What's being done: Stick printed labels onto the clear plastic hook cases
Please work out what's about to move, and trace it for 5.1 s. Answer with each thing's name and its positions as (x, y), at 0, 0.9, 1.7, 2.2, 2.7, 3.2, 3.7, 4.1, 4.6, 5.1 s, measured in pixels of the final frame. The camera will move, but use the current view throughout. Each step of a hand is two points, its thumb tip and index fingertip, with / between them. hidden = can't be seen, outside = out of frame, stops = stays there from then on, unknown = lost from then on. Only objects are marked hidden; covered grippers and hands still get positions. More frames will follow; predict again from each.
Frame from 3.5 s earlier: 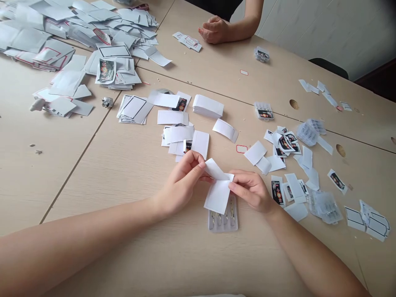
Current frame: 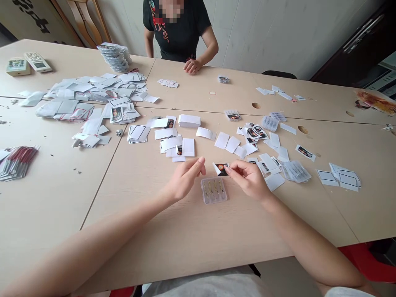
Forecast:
black printed label: (221, 168) (219, 169) (215, 175) (216, 181) stops
left hand: (206, 161)/(204, 178) (215, 169)/(212, 174) (212, 175)/(205, 176) (211, 180)/(206, 184) (206, 186)/(204, 192) (206, 182)/(203, 190) stops
right hand: (227, 170)/(233, 179) (227, 171)/(231, 180) (223, 176)/(228, 184) (225, 181)/(231, 189) (223, 182)/(231, 190) (222, 181)/(230, 187) (222, 181)/(229, 187) (222, 181)/(229, 188) (222, 182)/(228, 188) (221, 180)/(226, 178)

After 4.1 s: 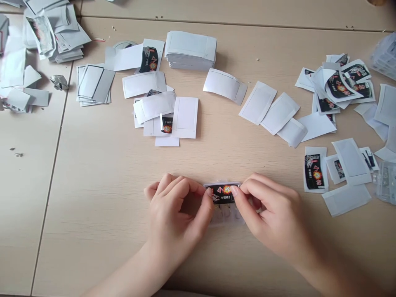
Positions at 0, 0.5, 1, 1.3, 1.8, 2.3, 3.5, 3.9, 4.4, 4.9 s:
black printed label: (222, 194) (222, 194) (223, 193) (222, 198) (229, 219) (231, 257) (210, 210) (223, 229) (227, 226) (227, 223)
clear plastic hook case: (223, 205) (223, 205) (226, 205) (223, 209) (229, 232) (227, 271) (218, 213) (220, 217) (223, 216) (223, 214)
left hand: (209, 192)/(201, 204) (210, 192)/(203, 205) (205, 193)/(201, 203) (203, 196)/(199, 203) (207, 215)/(215, 214) (215, 226)/(215, 254) (212, 241)/(209, 225) (214, 237)/(214, 230) (216, 236)/(216, 229) (214, 232)/(216, 231)
right hand: (238, 194)/(251, 211) (239, 194)/(249, 210) (236, 190)/(248, 190) (236, 195)/(238, 190) (252, 213)/(255, 216) (249, 275)/(256, 253) (250, 226)/(260, 225) (252, 234)/(256, 229) (256, 233)/(261, 229) (253, 225)/(259, 226)

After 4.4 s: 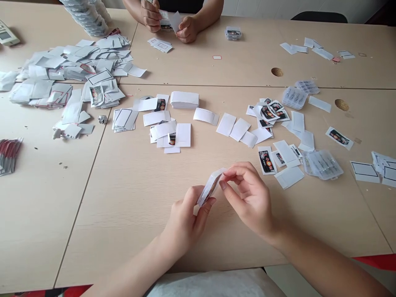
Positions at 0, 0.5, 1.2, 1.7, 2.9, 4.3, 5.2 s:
black printed label: (212, 189) (212, 188) (212, 189) (201, 184) hidden hidden hidden
clear plastic hook case: (210, 187) (210, 186) (210, 187) (206, 196) (206, 204) stops
left hand: (207, 202)/(207, 198) (206, 201)/(207, 198) (206, 201)/(208, 196) (198, 190)/(201, 191) (206, 208)/(198, 214) (199, 200)/(196, 209) (195, 204)/(195, 210)
right hand: (225, 185)/(224, 178) (225, 184)/(224, 178) (225, 184)/(223, 178) (223, 181)/(222, 174) (211, 222)/(207, 196) (209, 210)/(199, 196) (203, 218)/(202, 199)

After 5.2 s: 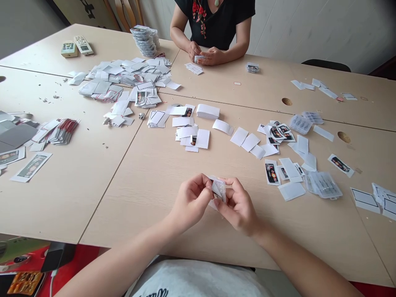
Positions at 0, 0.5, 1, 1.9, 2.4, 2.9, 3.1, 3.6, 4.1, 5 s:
black printed label: hidden hidden hidden (222, 175) (230, 164) (229, 160) (225, 159) (227, 161) (226, 165) (228, 165)
clear plastic hook case: (218, 190) (213, 185) (210, 184) (222, 182) (229, 170) (227, 162) (224, 161) (225, 161) (226, 170) (230, 170)
left hand: (211, 189)/(211, 193) (210, 183)/(208, 191) (205, 187)/(204, 193) (211, 185)/(208, 178) (226, 167)/(217, 173) (226, 166)/(226, 163) (220, 165)/(224, 159) (219, 166)/(222, 158) (220, 164)/(223, 162) (229, 166)/(228, 169)
right hand: (215, 202)/(216, 187) (217, 197)/(214, 181) (213, 200)/(212, 183) (226, 178)/(228, 177) (237, 166)/(238, 167) (234, 166)/(233, 164) (235, 166)/(233, 163) (235, 165)/(235, 165) (237, 165)/(237, 167) (236, 170)/(235, 167)

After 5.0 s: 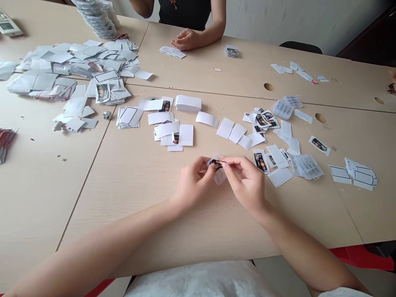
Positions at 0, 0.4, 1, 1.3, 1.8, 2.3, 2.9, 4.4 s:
clear plastic hook case: (218, 169) (218, 169) (222, 170) (222, 171) (222, 173) (221, 173) (220, 172) (218, 178)
right hand: (225, 169)/(224, 165) (228, 167)/(226, 164) (232, 165)/(232, 165) (231, 162)/(233, 165) (230, 162)/(231, 163) (230, 164)/(230, 165) (230, 164)/(232, 165) (234, 163)/(225, 178)

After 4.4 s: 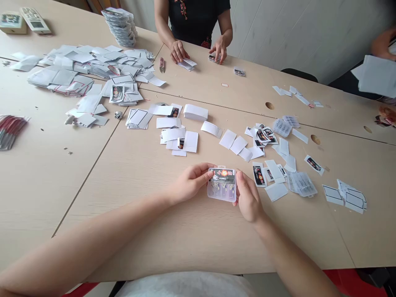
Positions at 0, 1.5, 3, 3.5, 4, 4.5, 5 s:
black printed label: (223, 176) (218, 164) (168, 69) stops
clear plastic hook case: (222, 185) (218, 173) (165, 67) stops
clear plastic hook case: (302, 183) (302, 183) (299, 174) (260, 174) (206, 174) (198, 180) (204, 169)
left hand: (218, 172)/(224, 172) (211, 166)/(217, 159) (192, 176)/(205, 171) (192, 177)/(206, 171) (187, 176)/(204, 158) (195, 187)/(207, 171) (203, 188)/(202, 152)
right hand: (237, 172)/(227, 186) (231, 168)/(216, 169) (286, 172)/(293, 167) unknown

